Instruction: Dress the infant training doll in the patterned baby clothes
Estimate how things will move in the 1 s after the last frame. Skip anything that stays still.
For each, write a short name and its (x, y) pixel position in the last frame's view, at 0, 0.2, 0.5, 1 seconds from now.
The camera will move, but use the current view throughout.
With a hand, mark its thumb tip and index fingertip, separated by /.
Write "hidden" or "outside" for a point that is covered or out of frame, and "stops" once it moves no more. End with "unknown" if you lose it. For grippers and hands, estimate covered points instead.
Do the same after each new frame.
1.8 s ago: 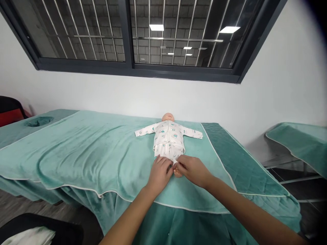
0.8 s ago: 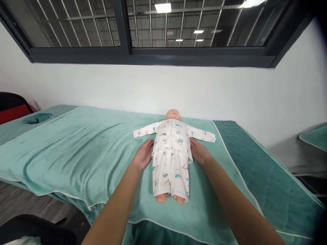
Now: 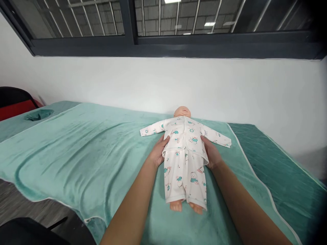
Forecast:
left hand: (171, 137)/(171, 131) (165, 132)/(170, 132) (146, 125)/(149, 123) (143, 123)/(143, 121)
right hand: (199, 137)/(194, 133) (204, 135)/(195, 133) (222, 134)/(213, 130) (242, 149)/(242, 144)

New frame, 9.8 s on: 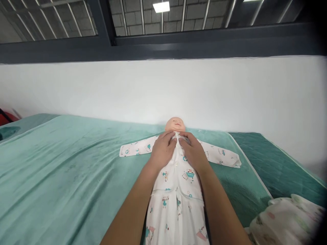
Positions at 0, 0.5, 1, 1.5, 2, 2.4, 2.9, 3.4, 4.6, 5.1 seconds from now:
left hand: (175, 138)/(178, 133) (175, 139)/(179, 134) (174, 140)/(181, 134) (175, 140)/(182, 135) (174, 140)/(181, 134) (175, 140)/(182, 136) (175, 147)/(181, 143) (178, 149)/(180, 147) (178, 151)/(180, 150) (176, 155)/(179, 158)
right hand: (182, 139)/(179, 135) (182, 139)/(178, 135) (181, 140)/(180, 130) (180, 140)/(178, 131) (181, 140)/(178, 131) (181, 140)/(178, 133) (185, 150)/(183, 143) (183, 151)/(179, 151) (184, 151)/(180, 154) (186, 152)/(182, 157)

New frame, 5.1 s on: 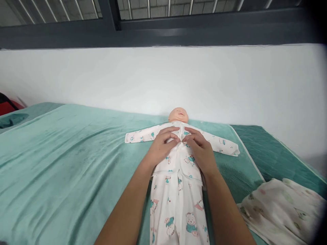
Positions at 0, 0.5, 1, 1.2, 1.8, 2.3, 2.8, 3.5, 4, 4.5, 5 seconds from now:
patterned baby shirt: (179, 151) (180, 150) (179, 150) (179, 151) (179, 151) (180, 151) (158, 141) (154, 142) (152, 161) (150, 154) (152, 155)
left hand: (179, 140)/(181, 143) (180, 151)/(181, 152) (180, 151)/(179, 153) (180, 150)/(178, 152) (179, 147)/(182, 149) (183, 152)/(180, 151) (151, 129)/(150, 129) (148, 128)/(149, 130) (158, 135)/(166, 125) (150, 135)/(152, 129) (151, 130)/(151, 128)
right hand: (188, 138)/(184, 142) (183, 146)/(182, 150) (182, 148)/(181, 151) (182, 150)/(181, 151) (180, 148)/(182, 148) (182, 144)/(185, 147) (207, 136)/(211, 132) (203, 129)/(204, 132) (195, 141)/(188, 130) (179, 131)/(169, 128) (154, 136)/(153, 135)

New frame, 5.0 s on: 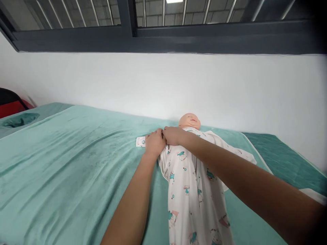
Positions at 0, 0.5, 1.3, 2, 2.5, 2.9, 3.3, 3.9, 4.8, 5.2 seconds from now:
infant training doll: (192, 163) (198, 164) (205, 165) (196, 160) (198, 163) (188, 148) (183, 145) (183, 142) (184, 151) (190, 167)
patterned baby shirt: (165, 161) (166, 161) (169, 164) (166, 162) (223, 174) (223, 172) (219, 165) (219, 164) (222, 170) (236, 165)
patterned baby pants: (196, 194) (196, 194) (196, 194) (196, 194) (196, 194) (196, 194) (196, 194) (196, 194) (196, 194) (193, 201)
left hand: (163, 135)/(163, 133) (159, 136)/(163, 130) (158, 141)/(162, 136) (159, 140)/(160, 136) (212, 142)/(212, 143) (219, 148)/(215, 143) (213, 145)/(212, 142) (214, 143)/(214, 142) (223, 150)/(220, 142) (170, 143)/(171, 138)
right hand: (167, 141)/(165, 140) (170, 139)/(167, 134) (178, 134)/(176, 132) (216, 142)/(214, 135) (218, 144)/(216, 139) (224, 145)/(223, 146) (228, 145)/(225, 145) (233, 145)/(228, 144) (245, 154)/(249, 139) (205, 149)/(201, 141)

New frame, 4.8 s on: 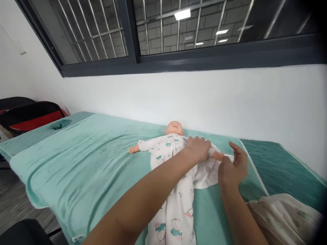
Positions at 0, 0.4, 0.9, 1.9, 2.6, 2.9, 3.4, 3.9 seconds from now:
infant training doll: (170, 151) (168, 162) (169, 159) (165, 153) (160, 161) stops
patterned baby shirt: (207, 171) (219, 167) stops
patterned baby pants: (174, 201) (170, 191) (171, 184) (171, 190) (171, 198) (171, 197) (172, 189) (172, 188)
left hand: (207, 152)/(207, 146) (160, 144)/(163, 140) (168, 138)/(169, 134) (165, 145)/(165, 146) (159, 161)/(158, 165) (159, 165)/(159, 164) (163, 153)/(162, 152) (163, 155)/(162, 155)
right hand: (225, 156)/(230, 143) (186, 150)/(186, 144) (180, 140)/(183, 136) (188, 152)/(192, 158) (185, 166)/(191, 167) (186, 163)/(193, 171) (187, 158)/(192, 158) (185, 154)/(185, 146)

